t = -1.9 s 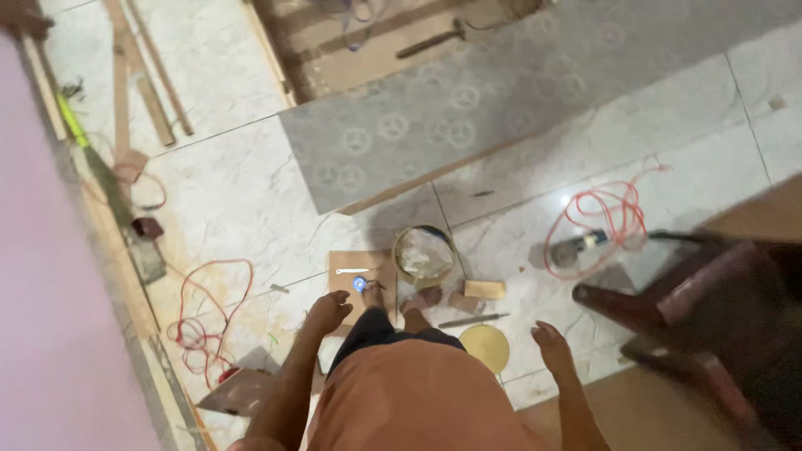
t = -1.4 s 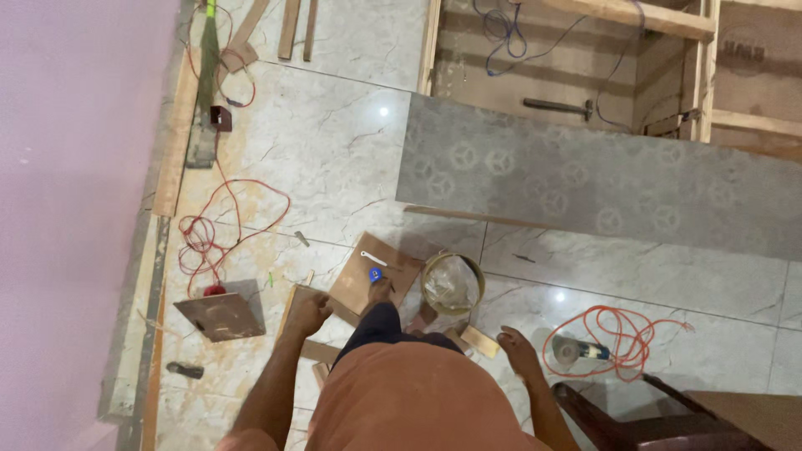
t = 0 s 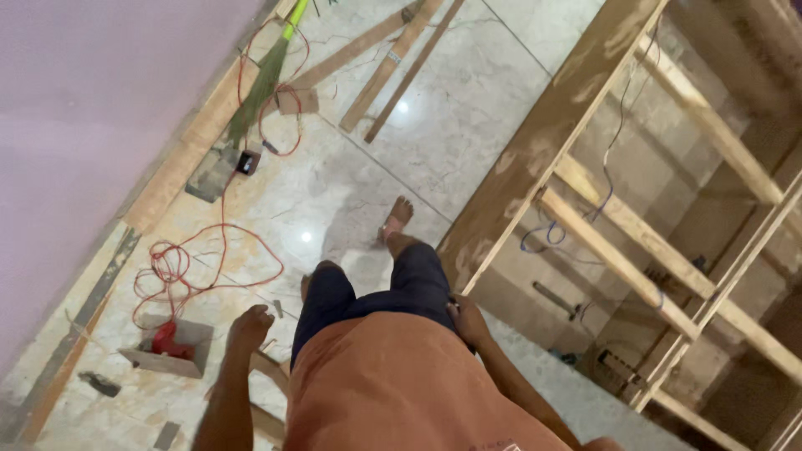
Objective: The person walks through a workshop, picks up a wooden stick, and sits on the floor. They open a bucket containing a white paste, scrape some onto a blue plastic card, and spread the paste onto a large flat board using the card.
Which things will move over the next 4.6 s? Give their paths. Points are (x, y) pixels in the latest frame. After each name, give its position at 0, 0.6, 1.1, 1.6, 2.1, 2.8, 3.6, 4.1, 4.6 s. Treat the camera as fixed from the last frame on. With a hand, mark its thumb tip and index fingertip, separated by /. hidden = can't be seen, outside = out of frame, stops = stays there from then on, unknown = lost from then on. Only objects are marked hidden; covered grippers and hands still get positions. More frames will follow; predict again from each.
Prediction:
long narrow wooden stick: (414, 71) (414, 71) (414, 71) (425, 50) (424, 102) (424, 113) (417, 78) (411, 129) (455, 153)
left hand: (282, 299)/(272, 290) (360, 153)/(350, 155) (351, 111)/(347, 113) (346, 93)/(339, 92) (358, 157)/(357, 158) (361, 169)/(362, 177) (381, 139)/(377, 140) (358, 307)/(347, 308) (505, 163)/(498, 167)
right hand: (439, 299)/(442, 287) (479, 122)/(476, 105) (442, 67)/(425, 42) (485, 72)/(471, 56) (482, 92)/(467, 80) (472, 69)/(455, 61) (465, 55)/(440, 28) (425, 43)/(416, 38) (391, 52)/(405, 42)

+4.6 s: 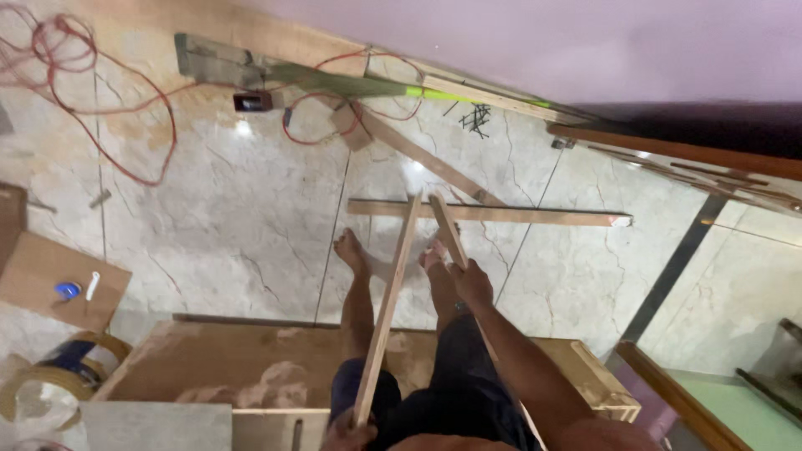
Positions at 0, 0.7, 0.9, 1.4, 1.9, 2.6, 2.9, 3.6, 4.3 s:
long narrow wooden stick: (388, 307) (296, 320) (239, 282) outside outside outside outside outside outside
left hand: (388, 420)/(383, 405) (226, 420)/(228, 410) (94, 450)/(94, 439) outside outside outside outside outside outside
right hand: (441, 252)/(457, 254) (282, 359)/(220, 334) (205, 347)/(187, 320) outside outside outside outside outside outside

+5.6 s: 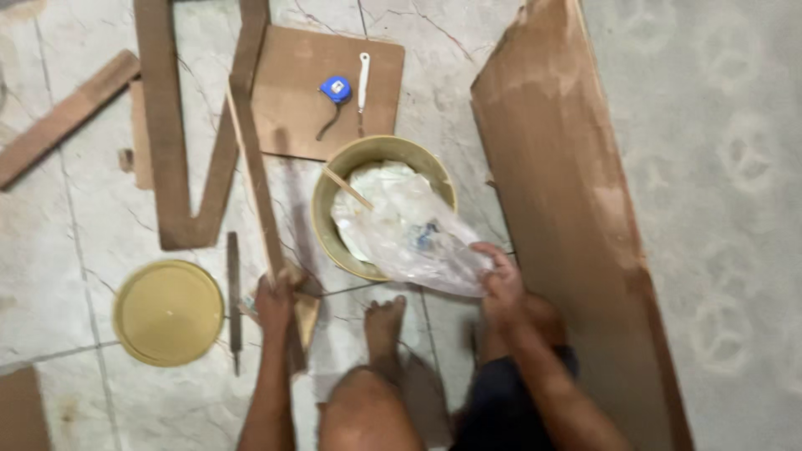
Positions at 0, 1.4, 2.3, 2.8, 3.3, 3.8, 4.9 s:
long narrow wooden stick: (267, 225) (242, 395) stops
clear plastic bag: (414, 236) (368, 227) (368, 230) (353, 222) (374, 280) (374, 297) (278, 276)
left hand: (286, 254)/(281, 258) (90, 359)/(60, 346) (342, 238)/(347, 226) (239, 260)/(246, 235) (362, 297)/(337, 211) (381, 236)/(370, 224) (230, 212)/(235, 218)
right hand: (476, 265)/(467, 233) (452, 268)/(459, 228) (375, 203)/(404, 157) (489, 162)/(461, 156) (454, 222)/(440, 225) (455, 273)/(458, 235) (393, 261)/(394, 260)

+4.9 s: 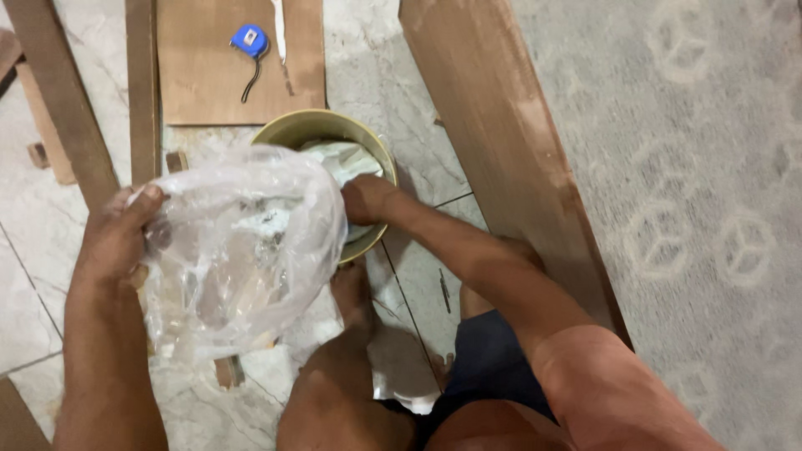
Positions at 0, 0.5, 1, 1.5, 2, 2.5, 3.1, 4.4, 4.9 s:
clear plastic bag: (241, 248) (235, 227) (237, 225) (235, 230) (234, 227) (226, 227) (224, 230) (298, 199) (340, 162)
blue plastic card: hidden (346, 236) (346, 236) (346, 236) (387, 214) (434, 188) (436, 217) (423, 241) (423, 241)
left hand: (151, 186)/(164, 192) (149, 167)/(159, 177) (145, 169)/(163, 180) (145, 171)/(162, 181) (144, 169)/(160, 184) (146, 169)/(165, 169) (140, 186)/(154, 194) (218, 109)/(199, 116) (272, 147)/(274, 131)
right hand: (342, 214)/(345, 213) (341, 216)/(340, 216) (345, 222)/(334, 217) (343, 218)/(338, 218) (344, 219)/(347, 219) (431, 176)/(429, 158) (435, 216)/(428, 206) (398, 213)/(394, 212) (397, 184)/(382, 151)

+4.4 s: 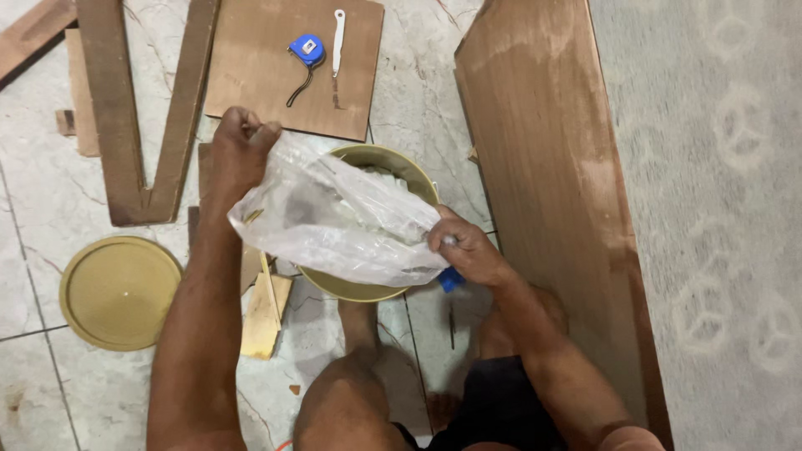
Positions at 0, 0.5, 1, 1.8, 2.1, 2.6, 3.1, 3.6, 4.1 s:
clear plastic bag: (341, 215) (379, 185) (370, 198) (352, 222) (352, 236) (345, 230) (341, 230) (334, 240) (343, 254)
left hand: (281, 118)/(260, 121) (316, 159)/(319, 144) (299, 211)/(293, 193) (283, 289)/(279, 270) (292, 302)/(283, 301) (298, 284)/(287, 294) (301, 300)/(278, 295) (321, 320)/(317, 305) (334, 330)/(326, 323)
right hand: (434, 244)/(431, 242) (433, 215)/(422, 181) (454, 253)/(450, 227) (430, 271)/(431, 253) (433, 282)/(434, 272) (400, 250)/(420, 252) (404, 262)/(403, 272) (395, 273)/(389, 276) (407, 314)/(407, 308)

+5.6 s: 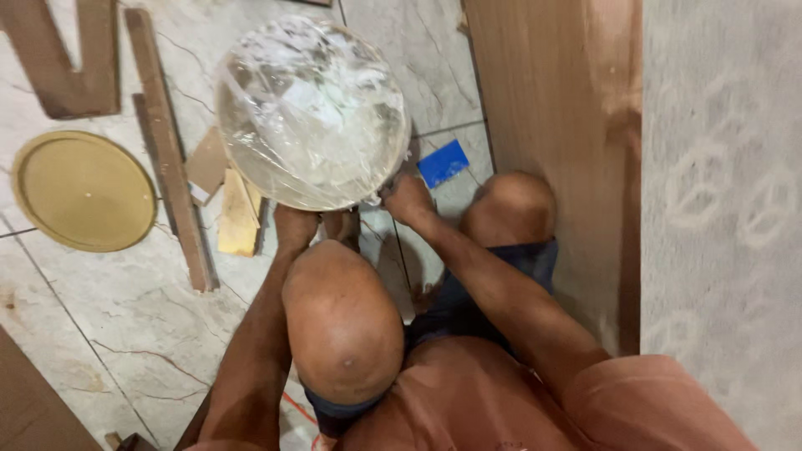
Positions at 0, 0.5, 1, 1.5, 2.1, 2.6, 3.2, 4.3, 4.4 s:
clear plastic bag: (313, 113) (318, 109) (317, 112) (320, 112) (320, 115) (317, 118) (307, 124) (331, 137) (327, 140)
left hand: (322, 193)/(320, 190) (201, 141)/(224, 139) (200, 124)/(227, 139) (206, 153)/(214, 170) (244, 120)/(225, 103) (210, 125)/(220, 118) (230, 147)/(216, 142) (337, 215)/(344, 206) (333, 215)/(339, 206)
right hand: (376, 188)/(386, 189) (417, 102)/(413, 92) (405, 57)/(392, 72) (408, 60)/(399, 71) (406, 61)/(399, 70) (395, 78)/(403, 70) (431, 126)/(428, 123) (415, 159)/(414, 138) (418, 157)/(417, 138)

